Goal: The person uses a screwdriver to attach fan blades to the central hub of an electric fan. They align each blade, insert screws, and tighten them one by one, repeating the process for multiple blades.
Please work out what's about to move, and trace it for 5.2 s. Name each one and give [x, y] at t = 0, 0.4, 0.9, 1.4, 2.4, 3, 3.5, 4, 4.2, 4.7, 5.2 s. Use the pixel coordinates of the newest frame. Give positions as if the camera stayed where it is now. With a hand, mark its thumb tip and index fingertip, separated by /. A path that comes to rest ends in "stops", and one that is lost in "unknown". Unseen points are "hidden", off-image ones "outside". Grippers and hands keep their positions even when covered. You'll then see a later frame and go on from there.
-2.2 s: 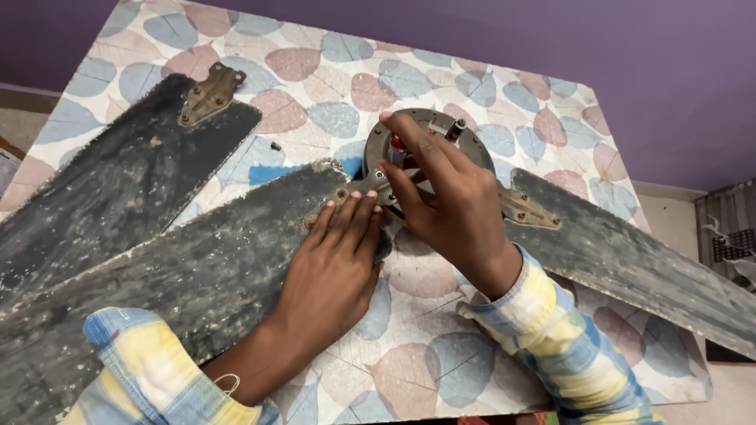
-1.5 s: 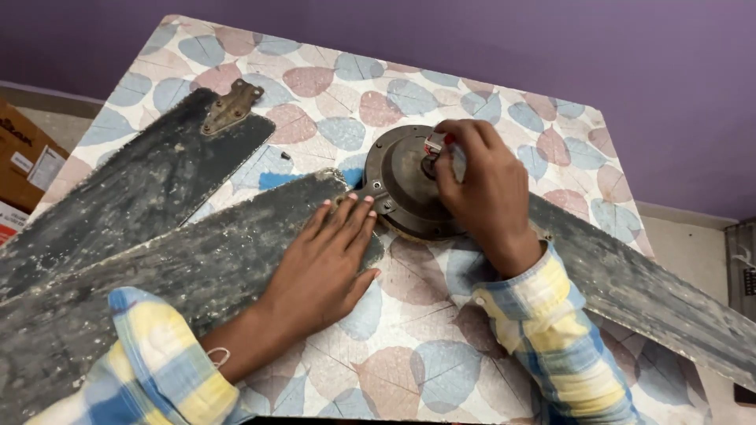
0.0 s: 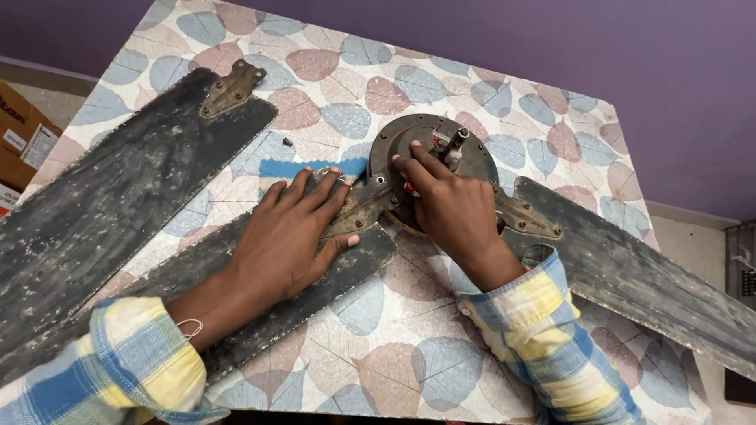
red-capped tester screwdriver: [410, 188] [404, 170] [377, 196] [147, 37] [436, 218] [467, 203] [435, 157] [433, 168] [435, 169] [429, 159] [433, 166]
round fan motor hub with attached blade: [432, 171] [426, 151] [396, 174] [451, 137] stops
dusty black fan blade: [224, 295] [220, 261] [153, 317] [1, 206] [276, 324] [285, 293] [214, 257] [231, 256] [233, 260] [227, 259] [244, 261]
small dark screw: [287, 143] [287, 143] [287, 143] [287, 143] hidden hidden [400, 175] hidden hidden hidden hidden
left hand: [354, 235]/[339, 181] [346, 218]/[333, 158] [278, 263]/[266, 184] [69, 86]/[70, 27] [384, 309]/[376, 234] [415, 284]/[420, 215] [335, 250]/[369, 189] [339, 248]/[383, 193] [343, 260]/[385, 199] [343, 250]/[382, 198] [360, 261]/[392, 207]
right hand: [413, 177]/[396, 161] [413, 164]/[392, 145] [383, 189]/[361, 171] [155, 38]/[132, 16] [416, 208]/[415, 196] [447, 196]/[444, 185] [419, 155]/[405, 140] [422, 162]/[410, 152] [422, 166]/[412, 158] [415, 157]/[408, 149] [418, 163]/[416, 158]

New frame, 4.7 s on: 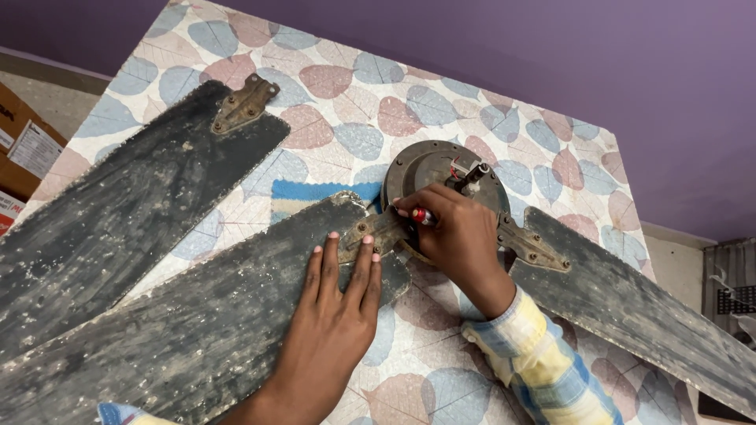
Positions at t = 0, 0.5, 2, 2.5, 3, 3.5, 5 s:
red-capped tester screwdriver: [423, 216] [427, 221] [430, 253] [459, 244] [483, 209] [464, 218] [464, 243]
dusty black fan blade: [189, 328] [210, 326] [245, 347] [245, 345] [247, 337] [259, 336] [275, 346]
small dark screw: hidden hidden hidden [419, 244] [419, 244] [427, 247] [438, 260]
left hand: [324, 316]/[370, 256] [343, 325]/[381, 264] [359, 331]/[402, 281] [360, 332]/[402, 282] [361, 331]/[402, 280] [365, 325]/[409, 282] [385, 337]/[419, 292]
right hand: [408, 212]/[400, 205] [410, 217]/[408, 212] [418, 241]/[425, 237] [426, 240]/[450, 231] [489, 208]/[477, 192] [470, 217]/[478, 189] [451, 246]/[486, 224]

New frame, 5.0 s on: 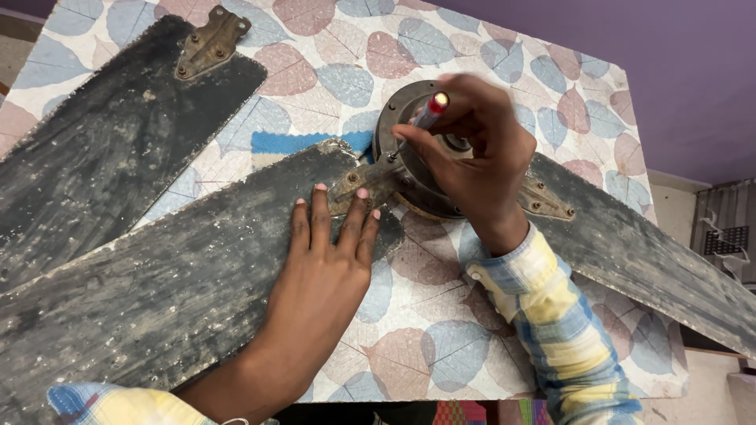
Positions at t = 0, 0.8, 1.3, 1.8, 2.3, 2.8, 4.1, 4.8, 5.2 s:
red-capped tester screwdriver: [423, 120] [431, 111] [425, 115] [419, 117] [412, 103] [406, 90] [405, 86] [412, 87] [420, 106]
dusty black fan blade: [165, 283] [170, 278] [170, 278] [171, 281] [161, 270] [150, 268] [160, 261] [164, 265] [174, 267]
small dark screw: [391, 157] [388, 152] [387, 154] [387, 155] [380, 145] [373, 139] [377, 135] [380, 141] [384, 143]
left hand: [326, 269]/[371, 209] [331, 265]/[370, 206] [332, 266]/[369, 206] [329, 265]/[372, 206] [307, 265]/[364, 203] [301, 258]/[358, 198] [304, 255]/[361, 196] [307, 256]/[364, 200] [317, 258]/[369, 201]
right hand: [405, 130]/[455, 82] [436, 99]/[463, 69] [429, 104]/[460, 84] [429, 102]/[458, 93] [418, 86]/[455, 62] [419, 55]/[435, 45] [434, 61]/[427, 48] [437, 66]/[440, 56] [428, 74]/[463, 64]

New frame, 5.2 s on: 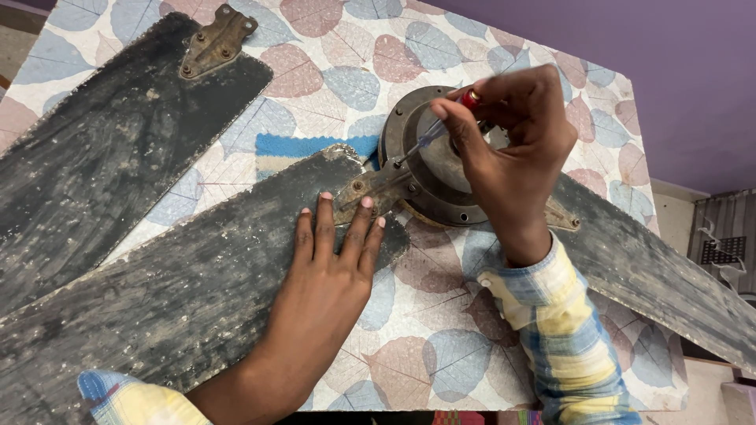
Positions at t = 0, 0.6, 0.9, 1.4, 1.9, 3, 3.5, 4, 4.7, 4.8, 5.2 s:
red-capped tester screwdriver: [437, 130] [428, 126] [426, 118] [420, 119] [429, 123] [414, 125] [416, 117] [417, 134] [398, 114] stops
dusty black fan blade: [177, 286] [169, 281] [172, 282] [163, 275] [178, 273] [155, 284] [141, 289] [140, 303] [132, 290] [131, 286] [134, 293]
small dark screw: [397, 164] [390, 157] [393, 157] [386, 150] [394, 151] [382, 158] [378, 157] [383, 165] [372, 155] [369, 151] [369, 158]
left hand: [323, 276]/[378, 218] [324, 276]/[373, 213] [329, 274]/[375, 211] [321, 270]/[369, 206] [332, 268]/[376, 204] [319, 275]/[365, 211] [304, 279]/[361, 215] [312, 283]/[366, 216] [301, 276]/[357, 212] [299, 273]/[354, 209] [304, 279]/[355, 210]
right hand: [447, 98]/[483, 89] [435, 92]/[479, 84] [444, 83]/[458, 79] [425, 97]/[464, 72] [440, 84]/[472, 89] [434, 97]/[456, 95] [438, 80]/[463, 85] [434, 87]/[468, 104] [409, 91]/[423, 79] [405, 89]/[417, 80] [396, 98]/[426, 96]

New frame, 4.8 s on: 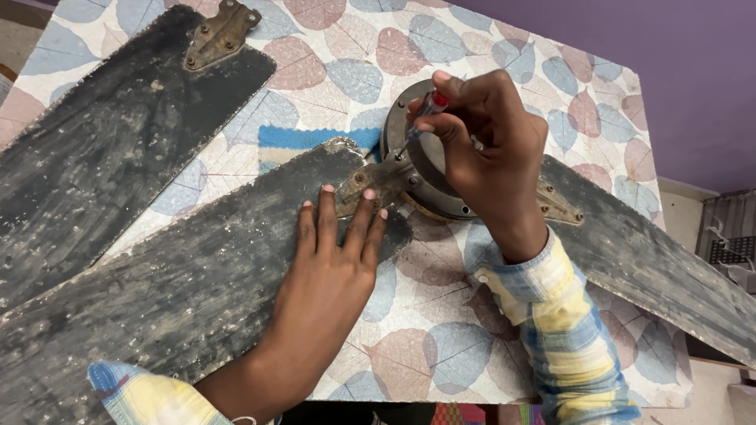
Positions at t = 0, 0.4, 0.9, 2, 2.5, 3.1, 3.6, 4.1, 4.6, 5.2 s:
red-capped tester screwdriver: [423, 122] [423, 126] [432, 141] [483, 193] [481, 305] [477, 406] outside outside outside [606, 391]
round fan motor hub with attached blade: [445, 149] [445, 149] [445, 149] [445, 213] [436, 232] [437, 262] [450, 291] [458, 299] [451, 257] [431, 209]
dusty black fan blade: [181, 277] [183, 285] [178, 306] outside outside outside outside outside outside outside
small dark screw: [398, 157] [397, 163] [400, 173] [404, 258] hidden hidden hidden hidden hidden hidden
left hand: [328, 267]/[378, 208] [332, 273]/[380, 210] [334, 281]/[381, 219] [367, 349]/[388, 285] [395, 392]/[406, 332] outside/[429, 383] outside/[448, 416] outside outside outside/[536, 413]
right hand: [433, 101]/[446, 94] [424, 108]/[453, 107] [435, 118]/[467, 123] [465, 182]/[482, 166] [467, 293]/[469, 275] [437, 401]/[447, 357] outside/[458, 412] outside/[497, 410] outside/[573, 418] [570, 376]/[571, 357]

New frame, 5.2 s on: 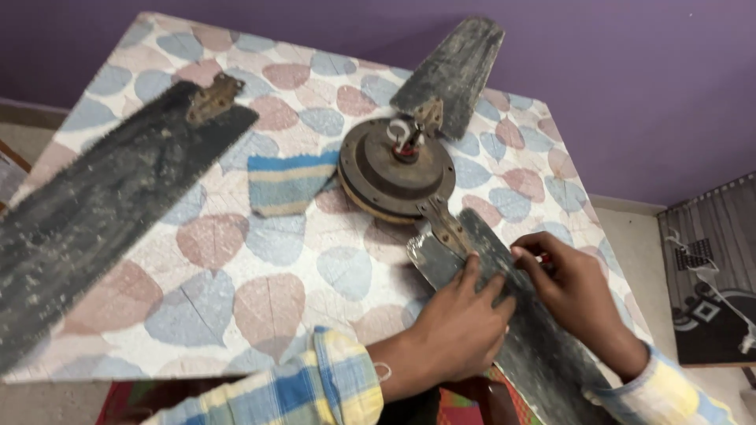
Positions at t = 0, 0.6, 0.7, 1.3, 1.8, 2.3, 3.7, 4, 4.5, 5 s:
round fan motor hub with attached blade: [396, 165] [387, 149] [387, 145] [375, 142] [375, 142] [375, 142] [376, 144] [369, 144] stops
dusty black fan blade: [526, 331] [319, 178] stops
blue and beige striped cloth: [289, 183] [289, 183] [278, 179] [312, 176] [264, 129] [242, 142] stops
left hand: [498, 334]/[501, 296] [338, 196]/[361, 162] [315, 179]/[333, 142] [274, 157]/[280, 142] [245, 138]/[244, 108] [216, 121]/[201, 86] [205, 131]/[182, 107] [214, 137]/[186, 103] stops
right hand: [516, 255]/[517, 247] [389, 193]/[394, 183] [377, 184]/[380, 176] [310, 162]/[316, 152] [319, 163]/[315, 153] [323, 164]/[322, 150] [323, 169]/[323, 160] [316, 166]/[327, 157] [307, 163]/[322, 166] [311, 166]/[315, 144]

